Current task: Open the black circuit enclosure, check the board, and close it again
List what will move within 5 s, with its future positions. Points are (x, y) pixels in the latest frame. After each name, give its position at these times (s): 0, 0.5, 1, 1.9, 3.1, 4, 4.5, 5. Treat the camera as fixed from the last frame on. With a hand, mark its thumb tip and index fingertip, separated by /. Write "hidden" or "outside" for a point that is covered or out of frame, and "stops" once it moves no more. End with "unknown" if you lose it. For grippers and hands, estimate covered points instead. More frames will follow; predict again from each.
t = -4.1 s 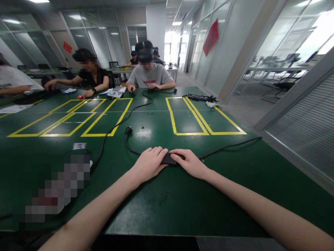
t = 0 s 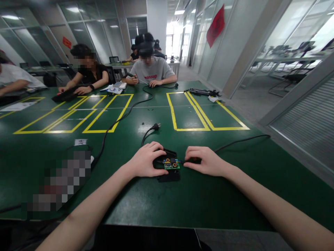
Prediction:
green circuit board with black power cord: (172, 164) (166, 162) (166, 158) (167, 156) (166, 155) (167, 165) (168, 163) (167, 162)
black enclosure cover: (170, 153) (168, 150) (167, 148) stops
black enclosure base: (169, 177) (169, 177) (169, 177) (169, 177) (169, 177) (169, 177) (169, 167) (169, 167)
left hand: (168, 174)/(167, 157) (166, 171)/(165, 154) (166, 168)/(167, 152) (160, 168)/(163, 148) (154, 155)/(154, 155) (156, 168)/(154, 164) (158, 166)/(156, 162) (159, 163)/(151, 164)
right hand: (182, 164)/(185, 164) (176, 160)/(181, 162) (176, 157)/(178, 157) (177, 156)/(180, 157) (177, 155)/(177, 156) (179, 164)/(178, 165) (179, 164)/(177, 163) (178, 164)/(178, 166)

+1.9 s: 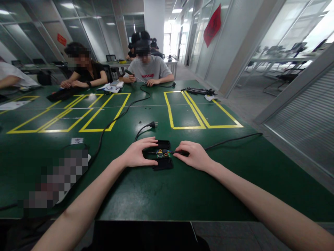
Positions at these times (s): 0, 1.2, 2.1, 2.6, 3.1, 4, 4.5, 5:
green circuit board with black power cord: (163, 153) (163, 152) (164, 162) (164, 160) (164, 160) (165, 154) (167, 159) (167, 159)
black enclosure cover: (163, 144) (163, 144) (163, 144) (163, 144) (163, 144) (164, 145) (166, 149) (167, 151)
left hand: (157, 165)/(160, 146) (151, 153)/(151, 153) (153, 165)/(151, 162) (155, 164)/(153, 160) (156, 161)/(148, 162) (158, 162)/(158, 149) (159, 166)/(162, 147) (158, 166)/(162, 143)
right hand: (174, 153)/(176, 155) (173, 152)/(174, 154) (175, 161)/(174, 162) (175, 161)/(173, 161) (175, 161)/(175, 164) (172, 156)/(166, 151) (174, 152)/(168, 149) (176, 151)/(171, 148)

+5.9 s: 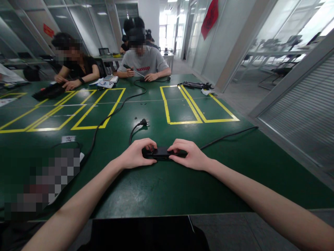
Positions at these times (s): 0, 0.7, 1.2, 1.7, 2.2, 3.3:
left hand: (155, 161)/(156, 151) (156, 160)/(155, 152) (155, 159)/(156, 151) (160, 160)/(163, 148) (163, 156)/(164, 147) (163, 160)/(165, 148)

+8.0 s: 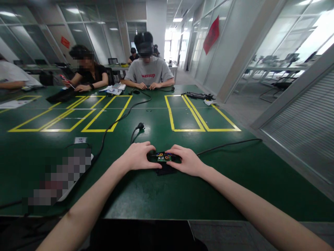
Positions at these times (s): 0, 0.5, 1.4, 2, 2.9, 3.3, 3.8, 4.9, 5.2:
green circuit board with black power cord: (164, 158) (163, 159) (163, 156) (165, 157) (166, 159) (166, 159) (167, 162) (165, 158) (168, 169)
black enclosure cover: (162, 153) (164, 152) (165, 151) (166, 146) (167, 147) (164, 143) stops
left hand: (160, 168)/(154, 154) (157, 161)/(160, 156) (158, 161)/(161, 153) (158, 162)/(162, 154) (158, 160)/(162, 156) (156, 159)/(157, 161) (156, 162)/(160, 161) (154, 157)/(157, 159) (156, 169)/(158, 171)
right hand: (167, 162)/(163, 155) (167, 165)/(163, 157) (165, 159)/(164, 154) (171, 158)/(166, 155) (173, 162)/(168, 156) (173, 159)/(170, 160) (173, 159)/(174, 164) (179, 158)/(179, 160) (181, 167)/(183, 171)

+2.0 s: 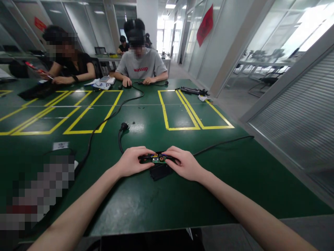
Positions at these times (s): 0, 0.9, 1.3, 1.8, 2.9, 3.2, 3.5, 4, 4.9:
green circuit board with black power cord: (159, 158) (160, 160) (160, 161) (161, 164) (159, 160) (162, 172) (160, 164) (158, 165) (158, 161)
left hand: (152, 164)/(156, 156) (152, 162)/(156, 158) (150, 161)/(150, 163) (150, 165)/(154, 163) (148, 160)/(151, 162) (149, 174)/(152, 175) (148, 166)/(152, 166) (147, 165)/(149, 165) (147, 164)/(149, 164)
right hand: (165, 160)/(160, 157) (168, 164)/(163, 158) (167, 161)/(164, 162) (167, 161)/(169, 166) (174, 159)/(174, 161) (176, 169)/(178, 173) (174, 164)/(170, 164) (170, 164)/(166, 164) (167, 161)/(165, 160)

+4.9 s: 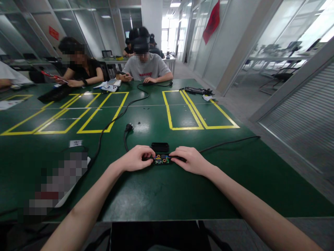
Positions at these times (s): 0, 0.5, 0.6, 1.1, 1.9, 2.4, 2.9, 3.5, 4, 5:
black enclosure cover: (160, 147) (160, 147) (160, 147) (160, 147) (162, 151) (161, 154) (164, 158) (164, 160) stops
left hand: (152, 161)/(154, 162) (153, 162)/(155, 158) (153, 161)/(152, 160) (152, 158)/(150, 163) (155, 154)/(157, 149) (153, 155)/(157, 153) (157, 162)/(159, 154) (159, 165)/(160, 159) (158, 166)/(163, 156) (164, 165)/(165, 160)
right hand: (171, 159)/(169, 158) (171, 164)/(172, 162) (170, 163)/(172, 161) (170, 164)/(171, 161) (170, 152)/(170, 148) (171, 155)/(170, 153) (171, 161)/(166, 155) (170, 166)/(165, 159) (168, 165)/(166, 160) (165, 165)/(166, 159)

